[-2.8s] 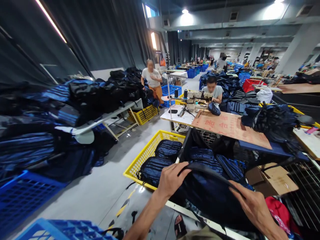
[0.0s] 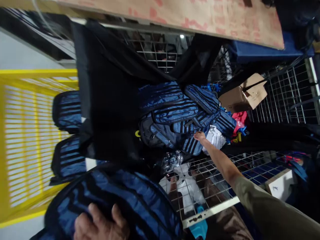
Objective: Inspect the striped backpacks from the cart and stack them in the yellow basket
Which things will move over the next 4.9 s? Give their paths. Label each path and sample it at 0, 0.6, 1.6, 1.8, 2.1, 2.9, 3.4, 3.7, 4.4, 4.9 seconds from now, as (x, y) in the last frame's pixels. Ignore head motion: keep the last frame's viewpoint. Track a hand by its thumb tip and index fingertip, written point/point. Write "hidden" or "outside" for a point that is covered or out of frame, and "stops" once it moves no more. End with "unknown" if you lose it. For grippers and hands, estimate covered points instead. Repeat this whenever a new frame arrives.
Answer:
blue backpack with black stripes: (199, 128) (208, 122) hidden hidden hidden hidden hidden hidden hidden hidden
right hand: (195, 130)/(195, 131) (212, 123)/(211, 124) unknown

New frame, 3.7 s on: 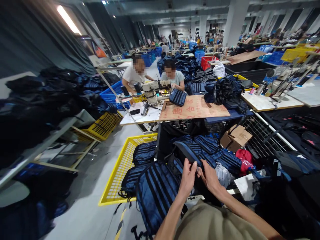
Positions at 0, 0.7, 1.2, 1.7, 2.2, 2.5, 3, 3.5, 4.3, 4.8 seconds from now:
blue backpack with black stripes: (194, 170) (218, 163) (198, 176) (209, 181) (203, 172) (204, 166) (205, 175) (218, 175) (210, 176) (212, 182)
left hand: (198, 163)/(196, 162) (164, 174)/(158, 162) (201, 163)/(197, 162) (199, 179)/(201, 181) (186, 175)/(183, 175) (180, 163)/(183, 160) (197, 166)/(206, 162) (181, 200)/(180, 194) (168, 170)/(174, 165) (190, 188)/(186, 187)
right hand: (199, 168)/(197, 163) (230, 145)/(229, 143) (203, 185)/(201, 180) (220, 175)/(223, 174) (218, 166)/(221, 168) (226, 150)/(225, 152) (214, 167)/(203, 157) (240, 140)/(235, 132) (238, 169)/(232, 161) (221, 163)/(216, 159)

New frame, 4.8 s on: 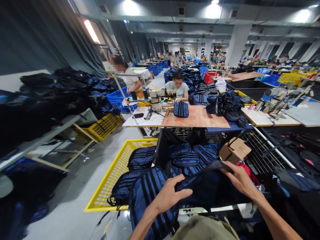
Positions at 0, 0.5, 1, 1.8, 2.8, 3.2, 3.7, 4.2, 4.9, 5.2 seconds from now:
blue backpack with black stripes: (213, 187) (191, 179) (161, 184) (153, 196) (152, 199) stops
blue backpack with black stripes: hidden hidden hidden (195, 168) (200, 165) (201, 168) (207, 177) (211, 177) (238, 176) (229, 169)
left hand: (192, 190)/(187, 189) (154, 165)/(155, 166) (132, 186)/(133, 186) (163, 194)/(160, 189) (164, 195)/(160, 187) (184, 175)/(184, 178) (203, 168)/(199, 175) (204, 159)/(201, 164) (165, 170)/(159, 169) (175, 170)/(171, 159)
right hand: (222, 169)/(217, 165) (205, 161)/(208, 163) (172, 147)/(173, 148) (194, 189)/(197, 190) (200, 175)/(201, 174) (206, 171)/(206, 172) (215, 181)/(214, 185) (220, 184)/(218, 184) (248, 153)/(249, 156) (237, 155)/(235, 153)

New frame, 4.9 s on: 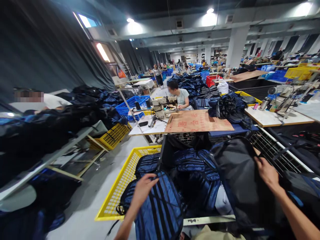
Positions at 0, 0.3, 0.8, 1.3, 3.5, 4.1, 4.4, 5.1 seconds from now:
blue backpack with black stripes: (242, 183) (231, 176) (205, 197) (217, 201) (216, 186) (205, 201) (201, 202) (199, 193)
left hand: (164, 179)/(160, 178) (174, 179)/(171, 167) (211, 177)/(205, 175) (208, 202)/(205, 204) (165, 183)/(167, 181) (191, 190)/(191, 182) (178, 186)/(182, 182) (157, 199)/(158, 198)
right hand: (252, 158)/(254, 161) (238, 161)/(236, 159) (214, 197)/(213, 190) (227, 191)/(230, 189) (245, 158)/(243, 152) (213, 185)/(205, 180) (211, 187)/(202, 179) (209, 165)/(209, 161)

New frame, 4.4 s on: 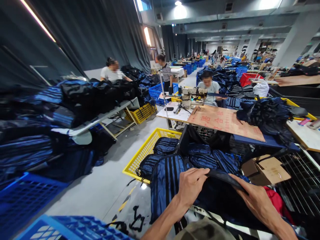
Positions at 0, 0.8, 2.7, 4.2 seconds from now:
blue backpack with black stripes: (222, 197) (214, 188) (171, 186) (171, 186)
blue backpack with black stripes: hidden hidden (206, 180) (220, 177)
left hand: (206, 174)/(211, 171) (186, 176)/(186, 176) (177, 193)/(177, 182) (221, 166)/(219, 164)
right hand: (237, 187)/(229, 176) (242, 166)/(240, 162) (200, 171)/(200, 170) (236, 172)/(233, 168)

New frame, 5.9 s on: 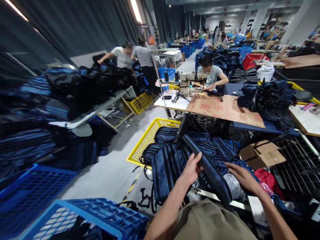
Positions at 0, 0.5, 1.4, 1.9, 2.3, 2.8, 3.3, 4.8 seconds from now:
blue backpack with black stripes: (207, 170) (209, 170) (241, 177) (235, 164) (204, 173) (226, 179) (208, 170) (225, 163)
left hand: (201, 153)/(201, 154) (209, 157)/(206, 158) (208, 168)/(206, 163) (186, 155)/(183, 148) (211, 156)/(206, 153) (213, 179)/(217, 178) (185, 154)/(192, 149) (168, 151)/(170, 148)
right hand: (228, 170)/(223, 165) (223, 178)/(217, 170) (253, 161)/(252, 158) (241, 156)/(239, 153) (211, 182)/(208, 175) (235, 178)/(241, 180) (228, 177)/(229, 177) unknown

